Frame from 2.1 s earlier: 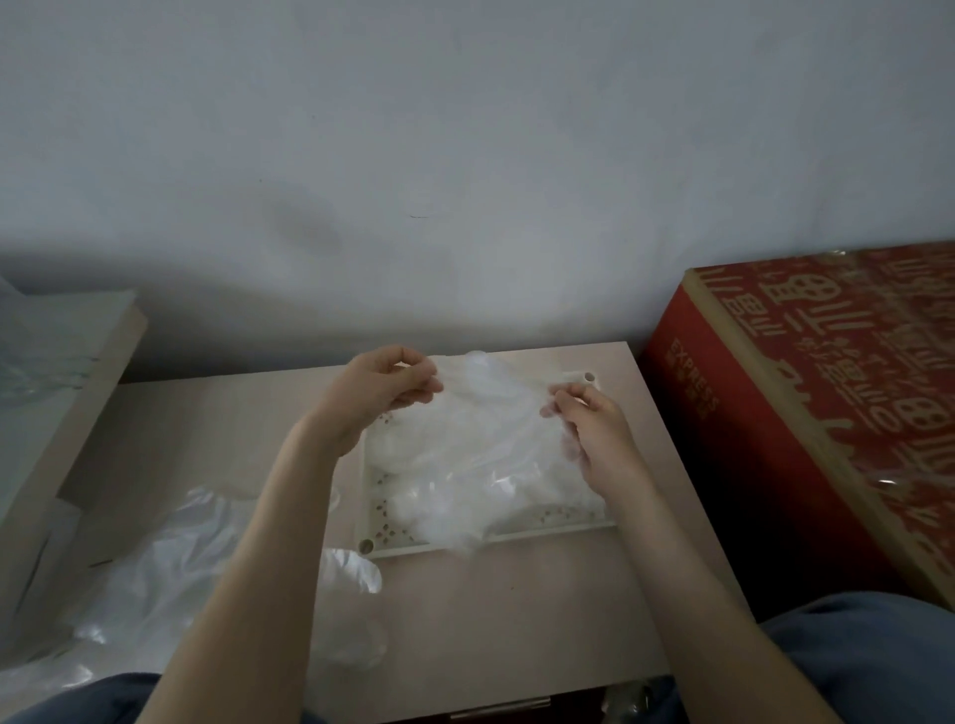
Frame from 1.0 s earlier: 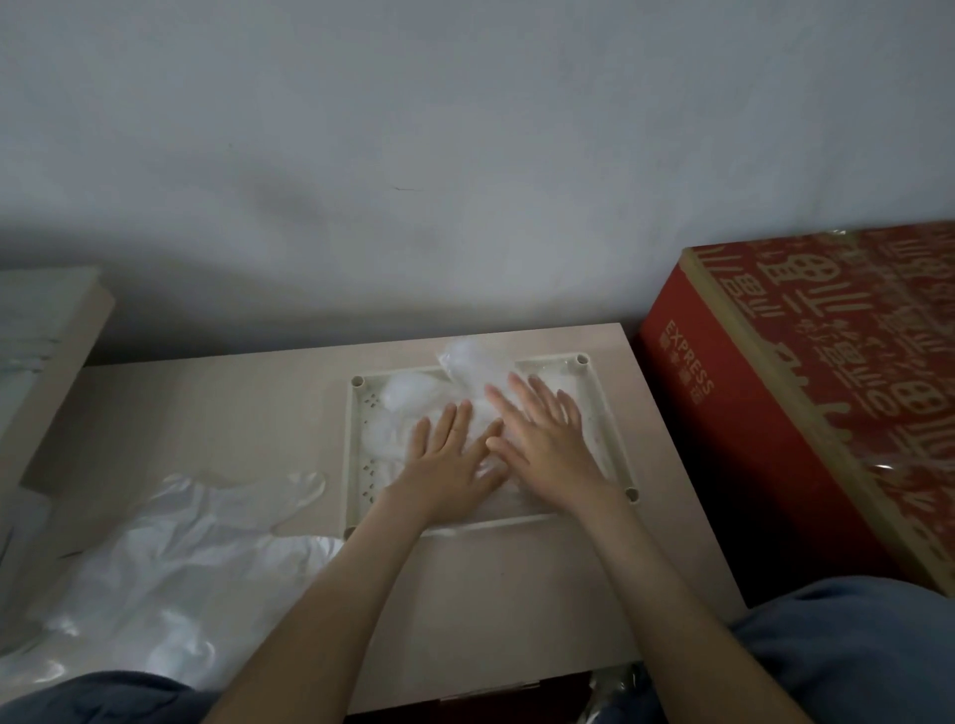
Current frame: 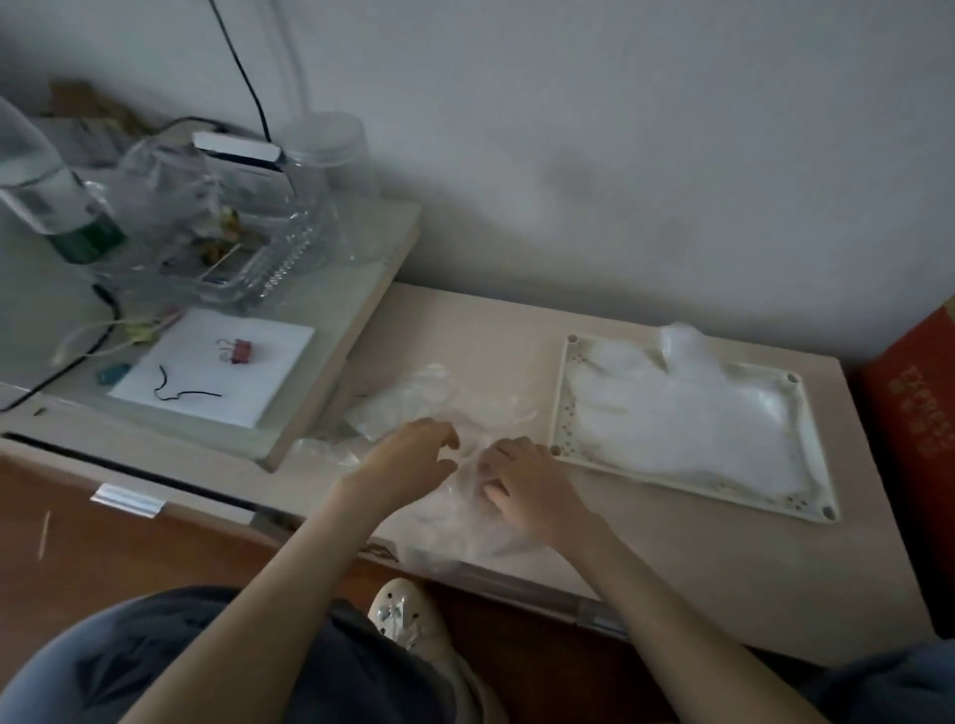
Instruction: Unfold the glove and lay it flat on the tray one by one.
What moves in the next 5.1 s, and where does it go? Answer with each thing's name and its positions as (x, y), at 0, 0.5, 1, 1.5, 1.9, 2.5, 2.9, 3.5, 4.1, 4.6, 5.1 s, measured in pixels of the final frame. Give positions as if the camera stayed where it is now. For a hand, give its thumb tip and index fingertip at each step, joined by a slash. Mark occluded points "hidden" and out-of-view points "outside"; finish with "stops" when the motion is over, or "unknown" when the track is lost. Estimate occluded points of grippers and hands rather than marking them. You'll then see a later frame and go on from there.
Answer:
clear plastic glove: (455, 470) (481, 459) (465, 332) (664, 371) (700, 396) (708, 390) (690, 403) (723, 386) (769, 360) (688, 386) (688, 405)
left hand: (455, 449)/(457, 435) (489, 414)/(476, 411) (494, 346)/(483, 346) (622, 355)/(622, 327) (638, 361)/(639, 370) (644, 387)/(611, 348) (611, 383)/(623, 390) (660, 338)/(610, 338) (709, 396)/(692, 408) (627, 353)/(644, 359) (646, 358)/(633, 334)
right hand: (485, 490)/(482, 468) (497, 410)/(504, 416) (577, 344)/(529, 358) (717, 388)/(712, 349) (744, 424)/(737, 394) (745, 393)/(738, 362) (749, 423)/(744, 390) (762, 382)/(759, 355) (820, 359)/(835, 309) (755, 419)/(752, 364) (742, 426)/(792, 374)

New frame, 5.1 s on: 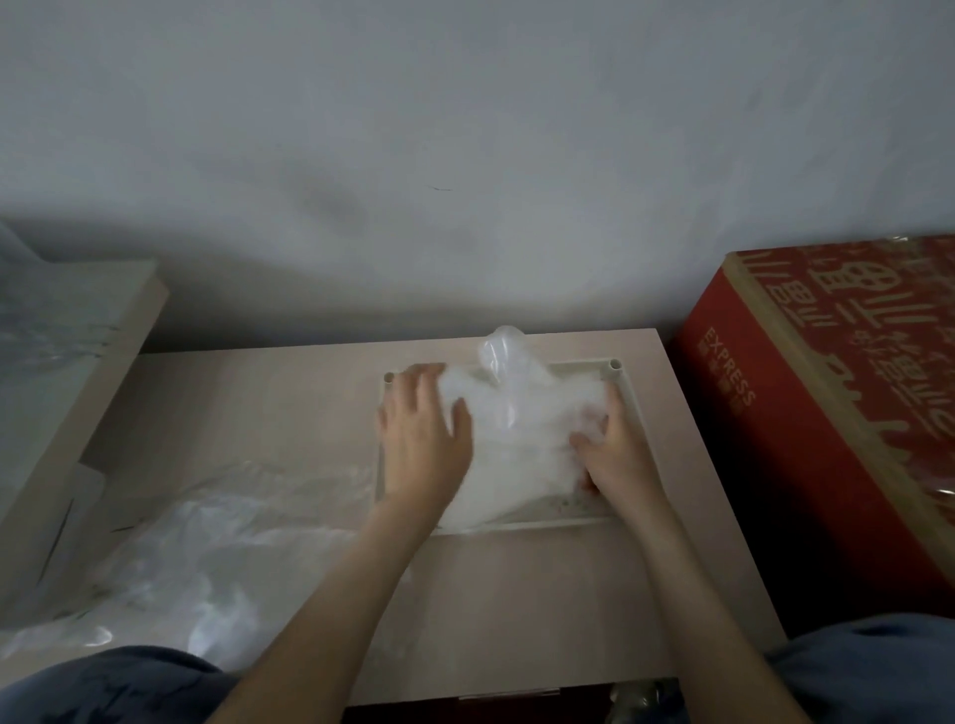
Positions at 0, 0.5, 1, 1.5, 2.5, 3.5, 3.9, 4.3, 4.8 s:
clear plastic glove: (231, 564) (231, 564) (231, 564) (316, 583) (256, 508) (516, 419) (521, 425) (501, 441) (512, 433)
left hand: (455, 395)/(439, 369) (517, 474)/(506, 418) (324, 475)/(331, 438) (322, 630)/(300, 556) (207, 520)/(246, 496) (495, 423)/(497, 443) (464, 457)/(483, 453) (437, 458)/(443, 464) (462, 417)/(450, 390)
right hand: (577, 432)/(611, 367) (533, 443)/(543, 395) (380, 527)/(366, 458) (325, 574)/(332, 578) (297, 497)/(266, 504) (555, 384)/(542, 370) (569, 391)/(559, 390) (567, 415)/(576, 432) (572, 405)/(580, 425)

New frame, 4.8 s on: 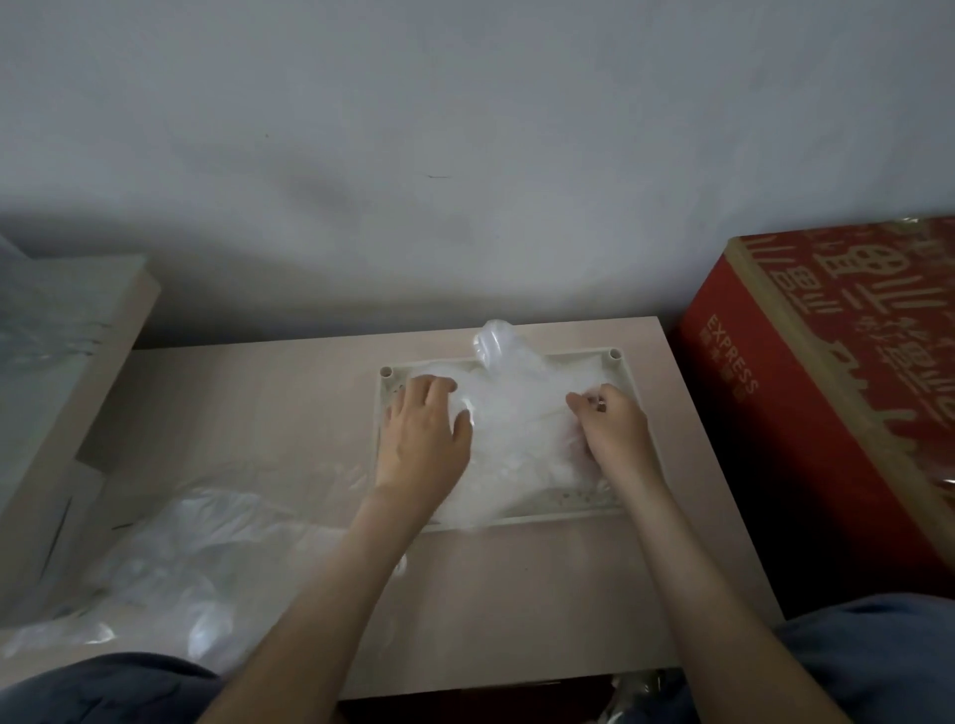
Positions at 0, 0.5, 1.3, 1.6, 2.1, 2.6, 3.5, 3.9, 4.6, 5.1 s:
clear plastic glove: (231, 564) (231, 564) (231, 564) (231, 564) (231, 564) (231, 564) (231, 564) (231, 564) (266, 580) (189, 486)
left hand: (459, 410)/(447, 383) (468, 368)/(485, 366) (418, 361)/(414, 367) (523, 481)/(482, 460) (461, 453)/(466, 443) (439, 467)/(456, 455) (509, 474)/(505, 419) (334, 469)/(305, 450) (228, 535)/(230, 551) (190, 477)/(227, 470)
right hand: (571, 396)/(580, 416) (547, 373)/(543, 375) (588, 395)/(584, 409) (571, 395)/(583, 416) (582, 408)/(579, 407) (590, 413)/(585, 418) (527, 439)/(529, 395) (407, 484)/(391, 458) (273, 539)/(284, 523) (267, 501)/(303, 474)

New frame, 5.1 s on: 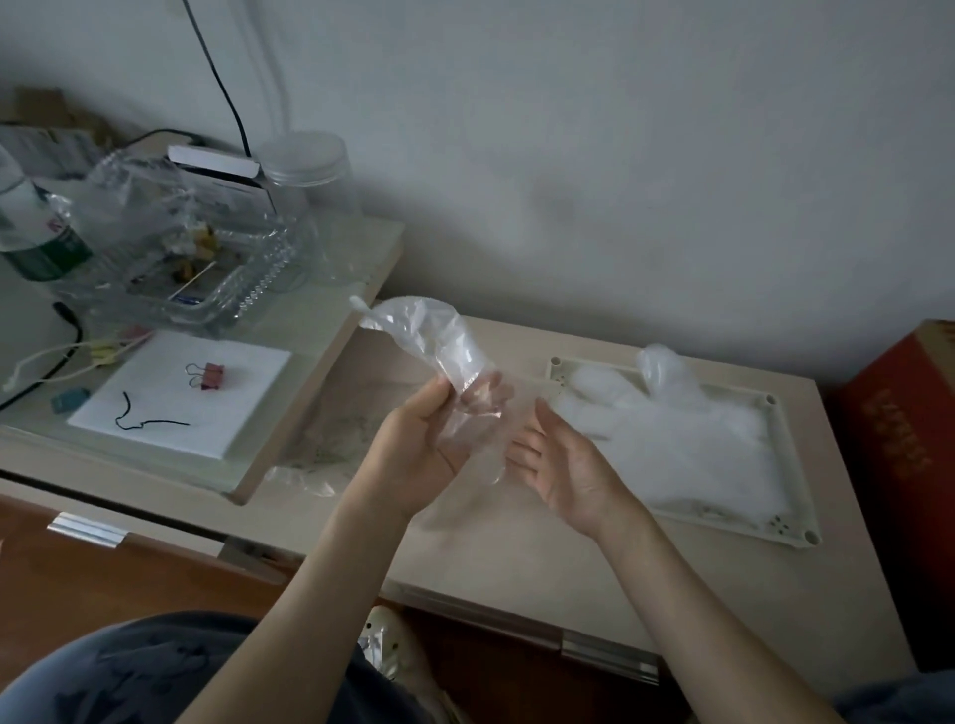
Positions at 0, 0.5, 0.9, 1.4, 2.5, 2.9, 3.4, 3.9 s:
clear plastic glove: (460, 385) (572, 399) (698, 391) (674, 435) (684, 425) (670, 433) stops
left hand: (461, 379)/(498, 378) (588, 408)/(611, 392) (654, 361)/(636, 360) (629, 385)/(619, 418) (662, 445)/(678, 424) (634, 481)/(647, 431) (667, 474)/(665, 429) (660, 453)/(662, 413)
right hand: (528, 407)/(502, 413) (633, 391)/(600, 403) (741, 405)/(737, 350) (726, 446)/(731, 451) (741, 433)/(731, 428) (736, 460)/(728, 439) (686, 453)/(693, 415) (698, 450)/(714, 419)

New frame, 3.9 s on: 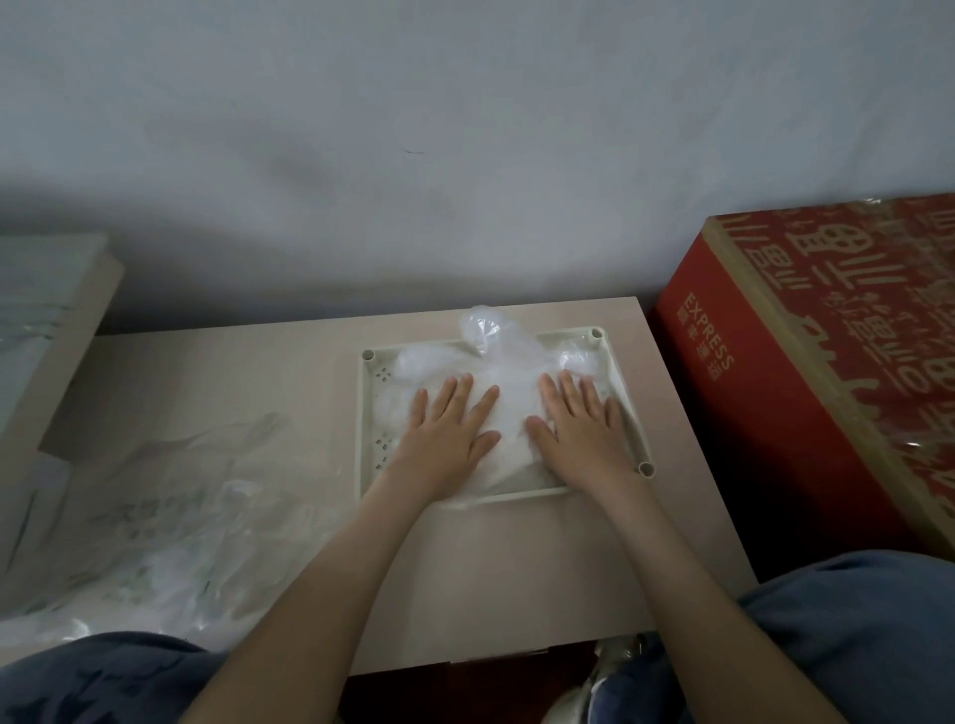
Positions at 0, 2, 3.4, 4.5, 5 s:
clear plastic glove: (500, 403) (529, 440) hidden hidden hidden
clear plastic glove: (201, 530) (366, 416) (485, 415) (499, 418) (490, 404)
left hand: (495, 428)/(492, 382) (335, 400)/(365, 397) (398, 381)/(403, 386) (455, 398)/(418, 434) (519, 462)/(508, 415)
right hand: (533, 411)/(545, 371) (372, 431)/(361, 401) (580, 406)/(572, 385) (589, 411)/(582, 399) (528, 424)/(534, 375)

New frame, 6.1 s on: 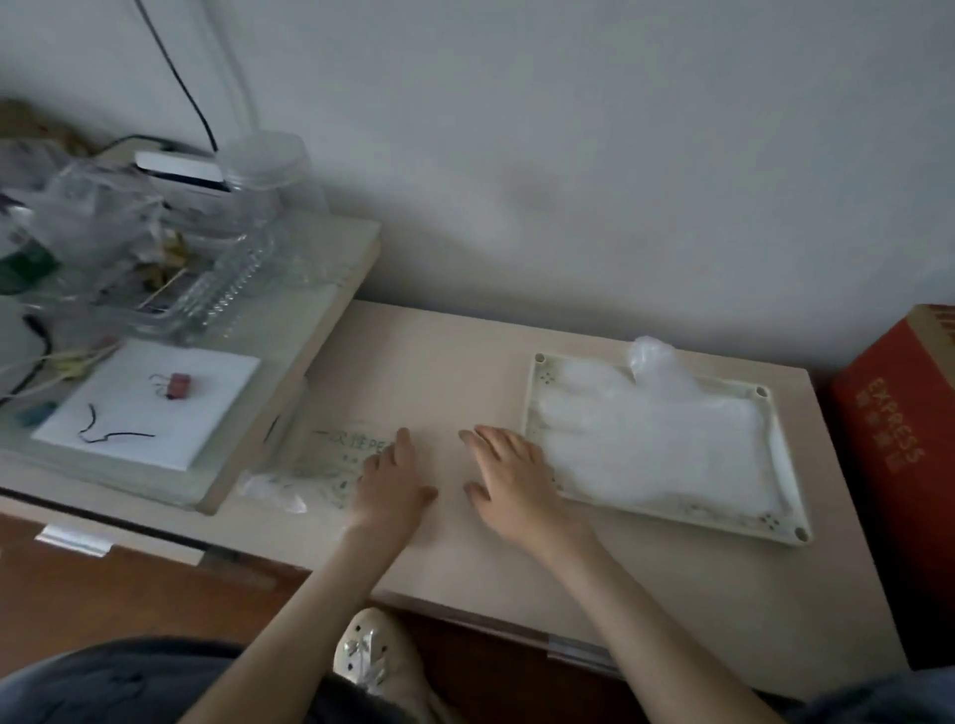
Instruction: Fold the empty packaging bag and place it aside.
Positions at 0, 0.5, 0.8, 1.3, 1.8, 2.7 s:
clear packaging bag with green print: (328, 466) (404, 469) (444, 447) (480, 417) (464, 417) (361, 344)
left hand: (432, 485)/(398, 429) (427, 425)/(405, 453) (417, 399)/(447, 415) (460, 436)/(452, 459) (442, 378)/(455, 419) (324, 347)/(314, 298)
right hand: (471, 482)/(465, 433) (427, 476)/(441, 430) (450, 436)/(433, 428) (501, 410)/(494, 414) (491, 408)/(481, 378) (373, 343)/(387, 351)

